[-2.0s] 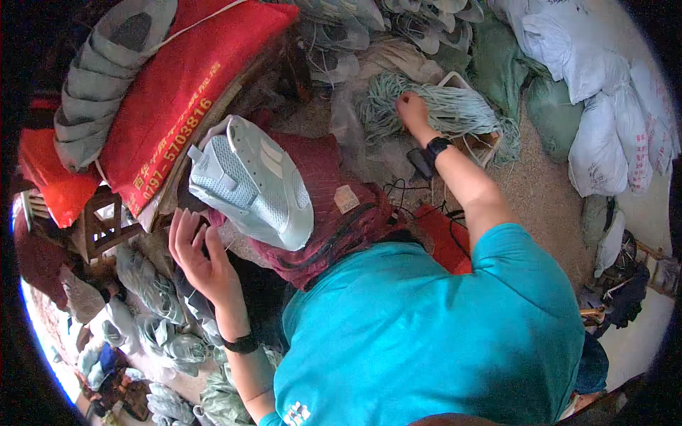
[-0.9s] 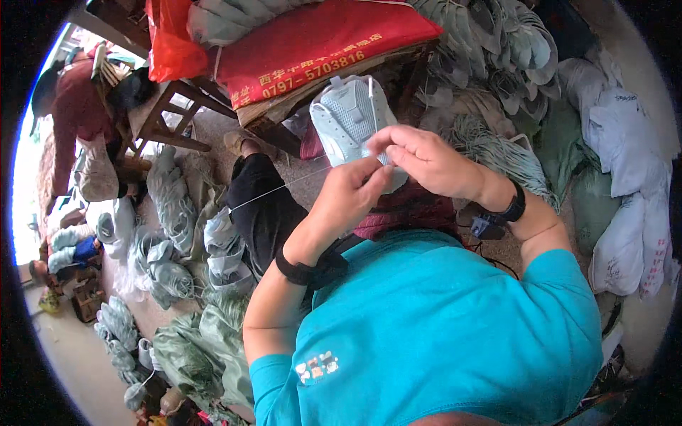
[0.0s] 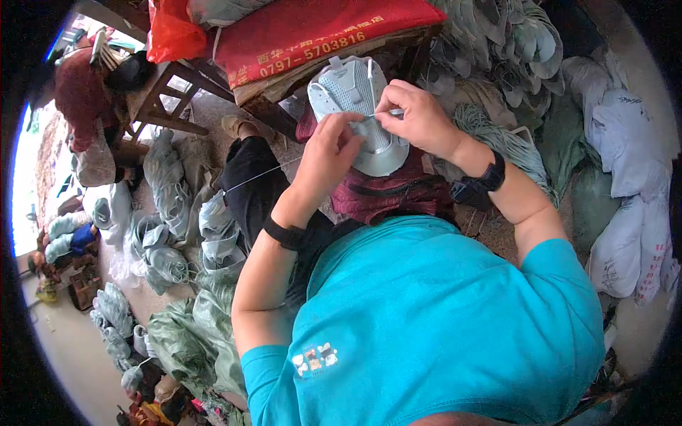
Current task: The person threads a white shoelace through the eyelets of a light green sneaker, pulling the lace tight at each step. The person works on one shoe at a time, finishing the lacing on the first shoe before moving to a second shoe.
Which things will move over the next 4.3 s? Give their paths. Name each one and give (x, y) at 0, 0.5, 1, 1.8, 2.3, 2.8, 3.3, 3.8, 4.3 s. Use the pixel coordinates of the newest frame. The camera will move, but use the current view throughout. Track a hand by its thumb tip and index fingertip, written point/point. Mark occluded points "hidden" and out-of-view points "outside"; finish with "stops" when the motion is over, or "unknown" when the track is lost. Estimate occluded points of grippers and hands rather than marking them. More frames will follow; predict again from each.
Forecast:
pale shoelace: (373, 115) (370, 119) (365, 124) (366, 125) (358, 123) (320, 150) (356, 125) (362, 122) (365, 121)
left hand: (359, 142)/(360, 119) (358, 143)/(361, 120) (364, 145)/(357, 121) (366, 138)/(360, 123) (345, 131)/(343, 124) (167, 277)/(169, 274) (281, 132)/(287, 119) (342, 134)/(343, 141) (344, 130)/(343, 142)
right hand: (383, 116)/(386, 111) (381, 119)/(386, 113) (374, 124)/(375, 119) (372, 122)/(376, 114) (373, 121)/(370, 117) (412, 115)/(413, 118) (507, 93)/(500, 86) (496, 118)/(489, 118) (384, 113)/(387, 115)

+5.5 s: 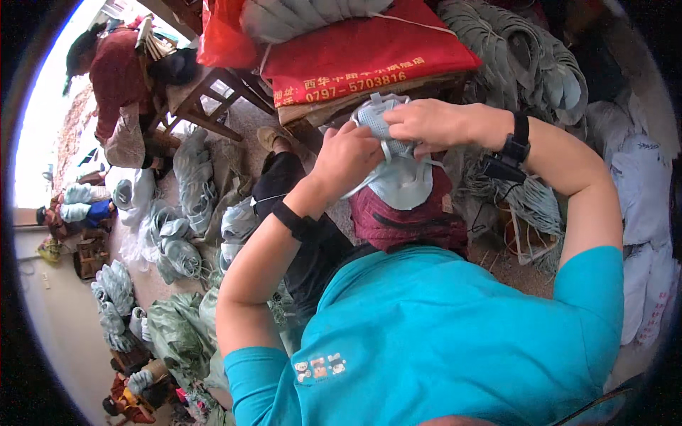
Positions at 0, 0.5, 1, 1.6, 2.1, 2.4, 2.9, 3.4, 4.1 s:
light green sneaker upper: (392, 151) (396, 155) (394, 150) (391, 155) (384, 164) (384, 164) (387, 156) stops
pale shoelace: (388, 154) (407, 158) (398, 151) (404, 152) (391, 156) (391, 160) (387, 151) (434, 185) (373, 159)
left hand: (376, 164)/(371, 158) (377, 154)/(374, 153) (384, 149)/(379, 148) (388, 154)/(375, 152) (372, 108)/(372, 110) (372, 116)/(372, 110) (354, 109)/(362, 102) (436, 238)/(430, 270) (354, 157)/(367, 176)
right hand: (421, 153)/(401, 137) (401, 154)/(408, 140) (397, 136)/(402, 136) (408, 114)/(405, 128) (398, 117)/(386, 113) (376, 127)/(366, 124) (381, 93)/(372, 92) unknown

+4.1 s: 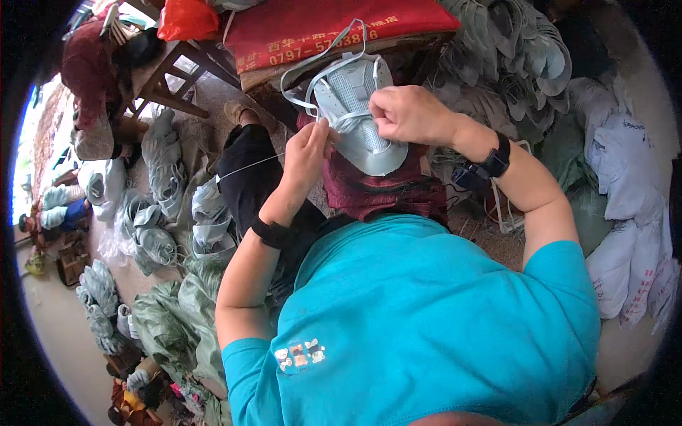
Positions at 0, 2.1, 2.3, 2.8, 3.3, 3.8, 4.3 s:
pale shoelace: (343, 120) (365, 113) (367, 113) (358, 114) (369, 113) stops
left hand: (322, 118)/(337, 139) (299, 104)/(305, 91) (331, 111)/(337, 115) (338, 119)/(340, 125) (344, 120)/(340, 121) (338, 118)/(340, 102) (352, 97)/(351, 106)
right hand: (382, 120)/(383, 112) (409, 96)/(406, 98) (390, 104)/(392, 105) (391, 112)/(392, 107) (392, 97)/(375, 88) (399, 102)/(376, 87) (375, 106)/(384, 96)

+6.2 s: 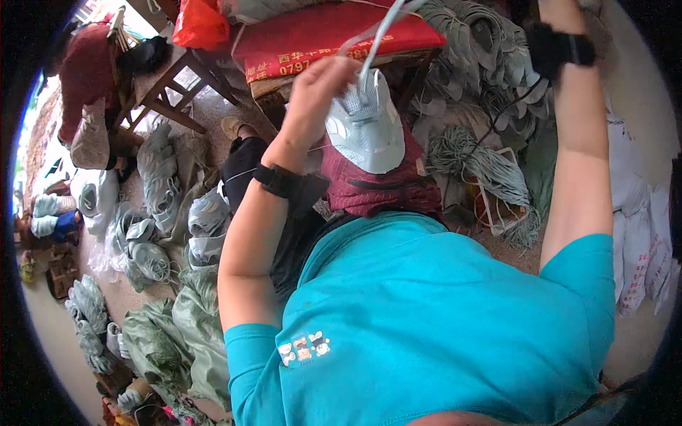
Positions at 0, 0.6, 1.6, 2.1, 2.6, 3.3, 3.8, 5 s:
pale shoelace: (373, 51) (351, 110) (347, 121) (363, 120) stops
left hand: (343, 64)/(358, 70) (257, 100)/(267, 99) (246, 122)/(249, 110) (336, 125)/(343, 137) (335, 125)/(333, 134) (328, 125)/(330, 109) (340, 107)/(336, 113) (341, 122)/(336, 114)
right hand: outside (373, 108)/(371, 104) (435, 82)/(431, 80) (385, 110)/(388, 114) (386, 107)/(390, 108) (389, 103)/(373, 87) (383, 110)/(386, 99) (369, 107)/(369, 101)

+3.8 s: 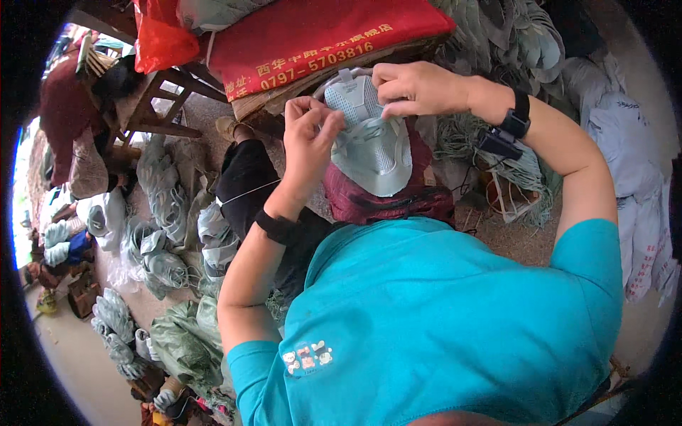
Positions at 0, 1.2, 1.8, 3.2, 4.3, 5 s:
pale shoelace: (369, 128) (364, 130) (357, 120) (303, 128) (340, 106) (371, 107)
left hand: (340, 117)/(336, 123) (342, 132)/(336, 123) (353, 122)/(345, 111) (345, 131)/(341, 107) (353, 122)/(348, 119) (342, 142)/(335, 136)
right hand: (389, 116)/(393, 101) (374, 114)/(373, 107) (369, 110)/(357, 95) unknown

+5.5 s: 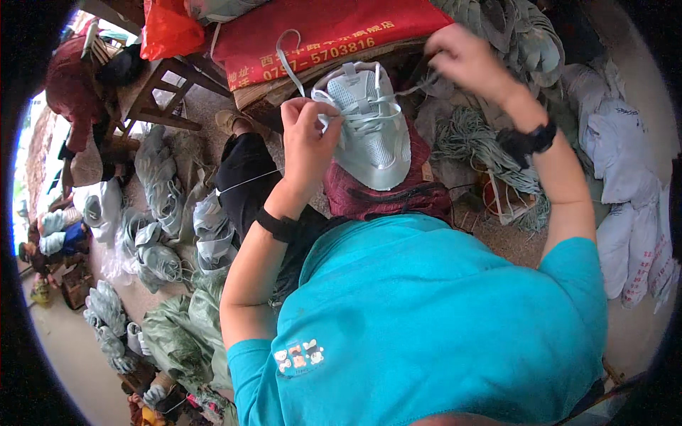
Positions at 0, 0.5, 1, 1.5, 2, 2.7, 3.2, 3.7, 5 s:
left hand: (338, 120)/(326, 109) (330, 116)/(329, 107) (310, 120)/(302, 113) (285, 130)/(295, 136) (172, 141)/(177, 137) (286, 113)/(283, 96) (205, 143)/(198, 128) (262, 114)/(276, 110) (329, 118)/(326, 111)
right hand: (447, 62)/(441, 50) (386, 104)/(384, 96) (381, 106)/(377, 91) (381, 87)/(385, 86) (441, 74)/(444, 74) (414, 120)/(410, 117) (514, 87)/(508, 82) (409, 92)/(406, 83) (501, 80)/(495, 74)

